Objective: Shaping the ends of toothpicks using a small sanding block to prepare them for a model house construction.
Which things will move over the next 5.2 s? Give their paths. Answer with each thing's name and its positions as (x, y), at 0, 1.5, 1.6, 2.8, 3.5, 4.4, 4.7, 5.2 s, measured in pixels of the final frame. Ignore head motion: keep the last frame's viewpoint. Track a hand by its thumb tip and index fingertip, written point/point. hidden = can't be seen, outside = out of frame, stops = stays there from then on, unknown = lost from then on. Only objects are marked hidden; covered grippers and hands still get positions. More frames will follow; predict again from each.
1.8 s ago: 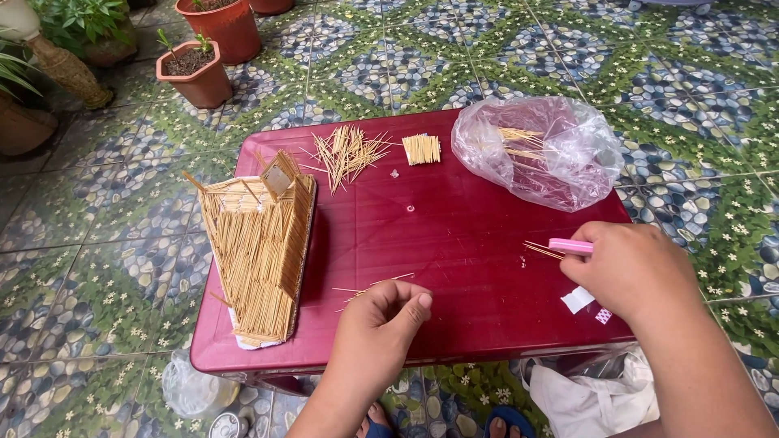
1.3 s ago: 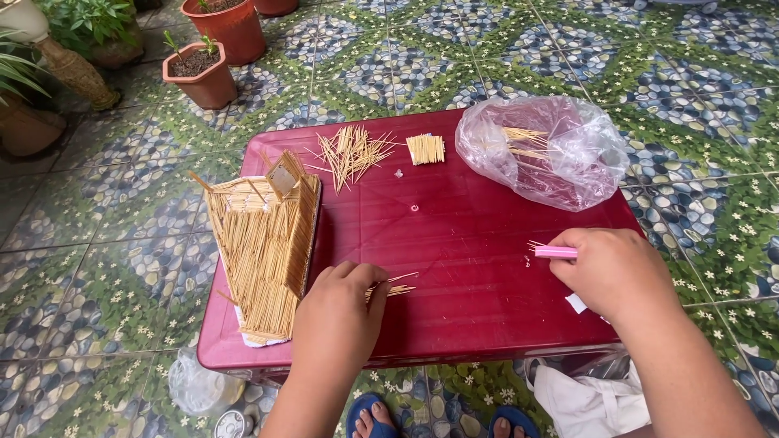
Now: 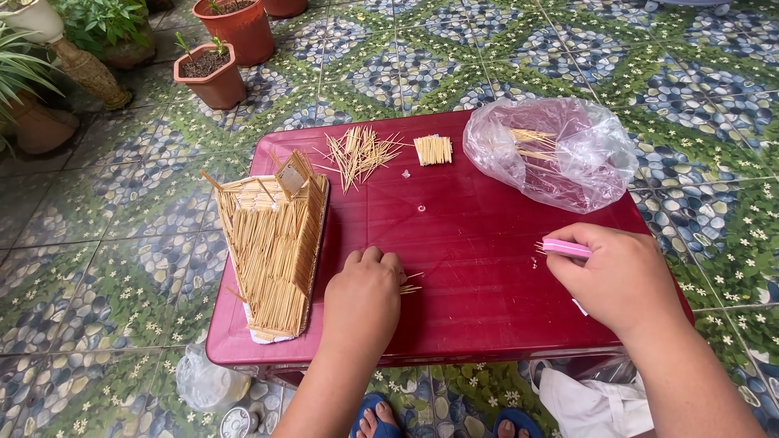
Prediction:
pink sanding block: (566, 248) (561, 249) (561, 250) (507, 278) (483, 276) (464, 292) (464, 296) (495, 291)
wooden toothpick: hidden (417, 270) (418, 270) (467, 291) (459, 285) stops
left hand: (393, 275)/(390, 280) (406, 265)/(398, 272) (409, 268)/(400, 271) (456, 303)/(461, 285) (457, 301)/(463, 303) (453, 301)/(463, 315) (453, 302)/(459, 318) (452, 300)/(458, 306)
right hand: (556, 256)/(547, 246) (549, 256)/(541, 248) (550, 257)/(539, 250) (476, 291)/(465, 285) (485, 276)/(484, 289) (463, 290)/(467, 307) (466, 297)/(469, 310) (462, 324)/(467, 264)

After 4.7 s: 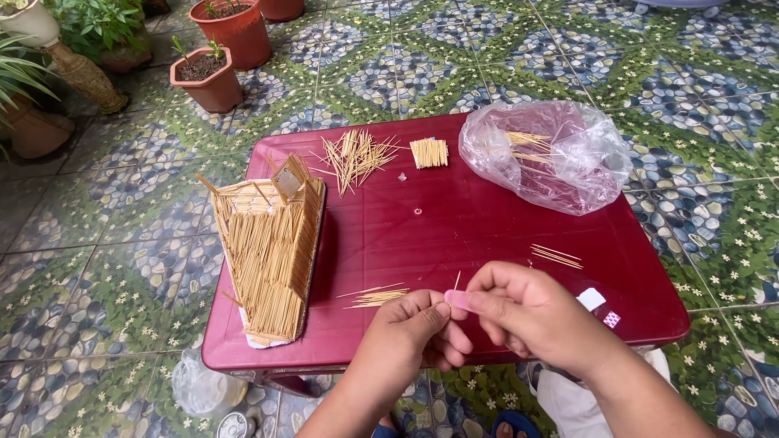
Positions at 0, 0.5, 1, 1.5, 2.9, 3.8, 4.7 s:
pink sanding block: (461, 299) (492, 294) (479, 307) (479, 306) (478, 305) (502, 293) (474, 283)
right hand: (463, 300)/(467, 313) (459, 327)/(464, 266) (452, 338)/(454, 273) (453, 341)/(456, 273) (454, 340)/(455, 274) (470, 301)/(471, 263) (472, 282)/(480, 300)

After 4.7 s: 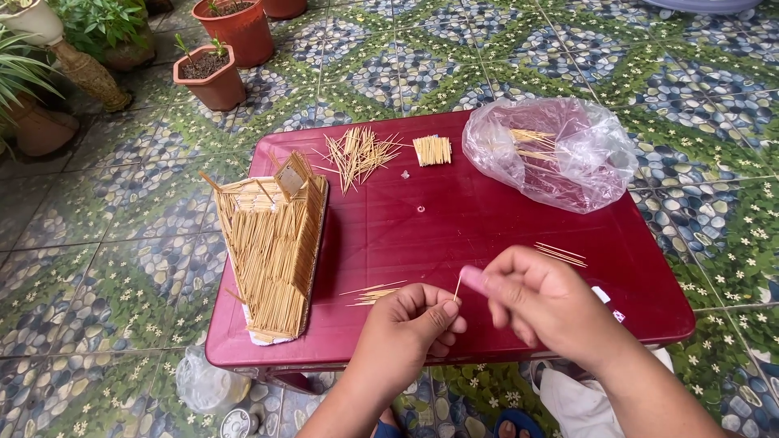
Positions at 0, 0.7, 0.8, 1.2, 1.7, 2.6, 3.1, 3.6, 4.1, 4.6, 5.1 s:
pink sanding block: (477, 280) (474, 282) (494, 266) (516, 260) (514, 259) (531, 248) (527, 250) (521, 255) (496, 279) (486, 281) (488, 276)
wooden toothpick: hidden hidden hidden hidden hidden hidden hidden (400, 274) (446, 294) stops
left hand: (455, 304)/(458, 311) (458, 301)/(459, 309) (457, 299)/(454, 301) (458, 308)/(455, 302) (450, 298)/(456, 297) (375, 205)/(373, 226) (388, 287)/(381, 291) (391, 279)/(387, 282) (448, 292)/(449, 285) (454, 300)/(456, 297) (450, 300)/(458, 291)
right hand: (475, 280)/(483, 298) (475, 283)/(476, 297) (492, 263)/(488, 277) (514, 248)/(508, 263) (510, 249)/(505, 262) (525, 233)/(525, 256) (521, 236)/(519, 255) (515, 242)/(512, 260) (475, 295)/(466, 283) (483, 289)/(471, 293) (486, 283)/(474, 287)

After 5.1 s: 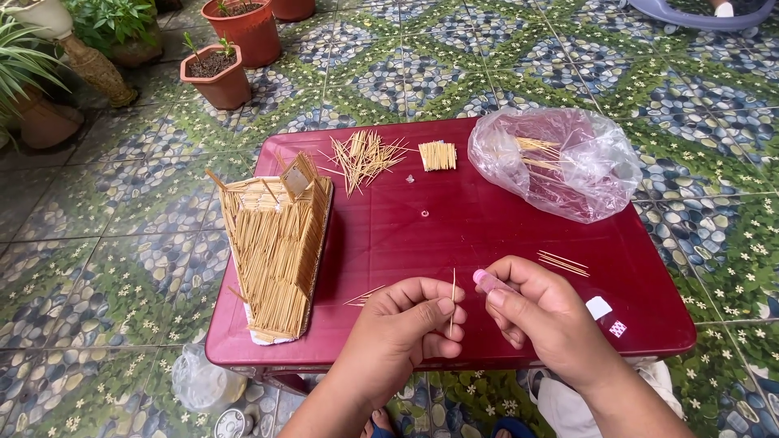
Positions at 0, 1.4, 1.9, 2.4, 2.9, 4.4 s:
pink sanding block: (491, 283) (494, 279) (509, 270) (503, 290) (471, 309) (476, 313)
left hand: (453, 306)/(461, 297) (451, 316)/(452, 288) (451, 316)/(446, 286) (453, 303)/(450, 302) (462, 317)/(460, 318) (455, 303)/(449, 304)
right hand: (489, 290)/(477, 294) (478, 280)/(486, 299) (502, 267)/(500, 286) (469, 298)/(467, 308) (469, 311)/(471, 326) (462, 313)/(458, 324)

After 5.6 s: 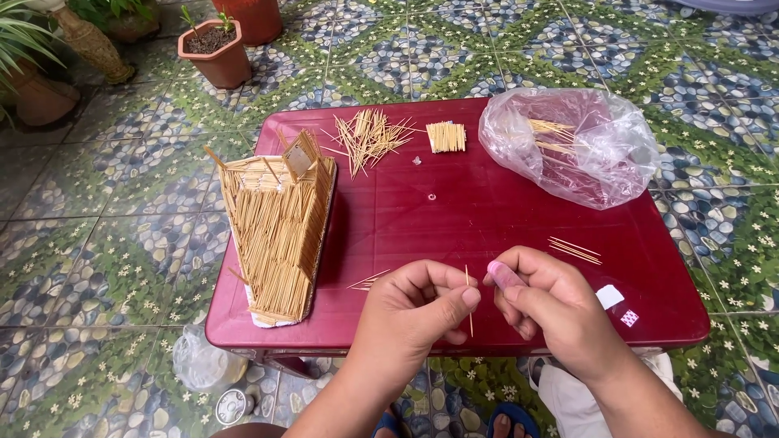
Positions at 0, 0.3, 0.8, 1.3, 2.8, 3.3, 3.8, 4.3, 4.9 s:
pink sanding block: (505, 276) (503, 299) (501, 294) (521, 271) (566, 235) (558, 240) (537, 251) (523, 261) (521, 271)
wooden toothpick: (469, 299) (465, 290) (468, 277) (465, 286) (350, 179) stops
wooden toothpick: hidden hidden hidden hidden hidden (410, 261) (415, 259) (438, 259) (479, 286)
left hand: (475, 293)/(470, 288) (471, 285)/(466, 287) (475, 292)/(471, 295) (475, 291)/(465, 299) (392, 279)/(387, 282) (394, 260)/(386, 272) (406, 272)/(414, 260) (435, 272)/(433, 274) (480, 296)/(478, 301)
right hand: (501, 279)/(489, 290) (471, 313)/(492, 329) (469, 305)/(481, 329) (492, 283)/(482, 294) (536, 244)/(526, 251) (529, 249)/(518, 255) (511, 260)/(499, 268) (497, 272)/(481, 262) (487, 281)/(484, 287)

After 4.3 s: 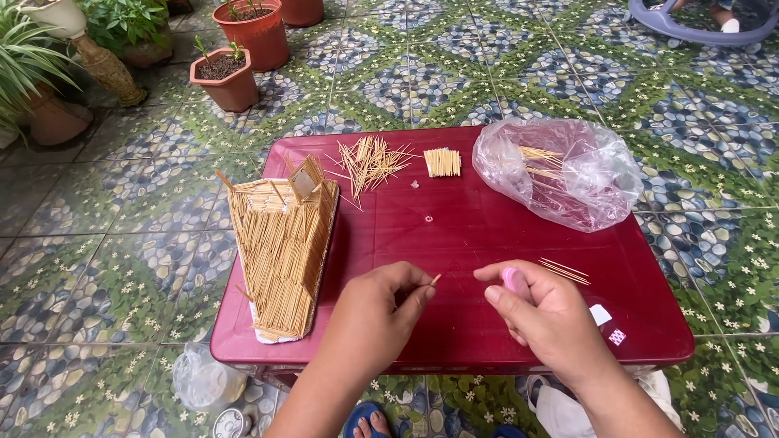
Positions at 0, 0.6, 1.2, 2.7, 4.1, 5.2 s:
pink sanding block: (515, 282) (513, 291) (510, 283) (509, 298) (489, 305) (506, 288)
wooden toothpick: (435, 280) (473, 305) (465, 308) (471, 298) (471, 292) (472, 311)
left hand: (432, 292)/(430, 294) (474, 316)/(472, 320) (464, 307)/(475, 297) (469, 317)/(474, 290) (461, 312)/(435, 294) (473, 325)/(466, 326)
right hand: (491, 292)/(475, 283) (480, 301)/(478, 307) (502, 290)/(495, 292) (513, 297)/(497, 302) (474, 302)/(483, 326) (479, 301)/(491, 311)

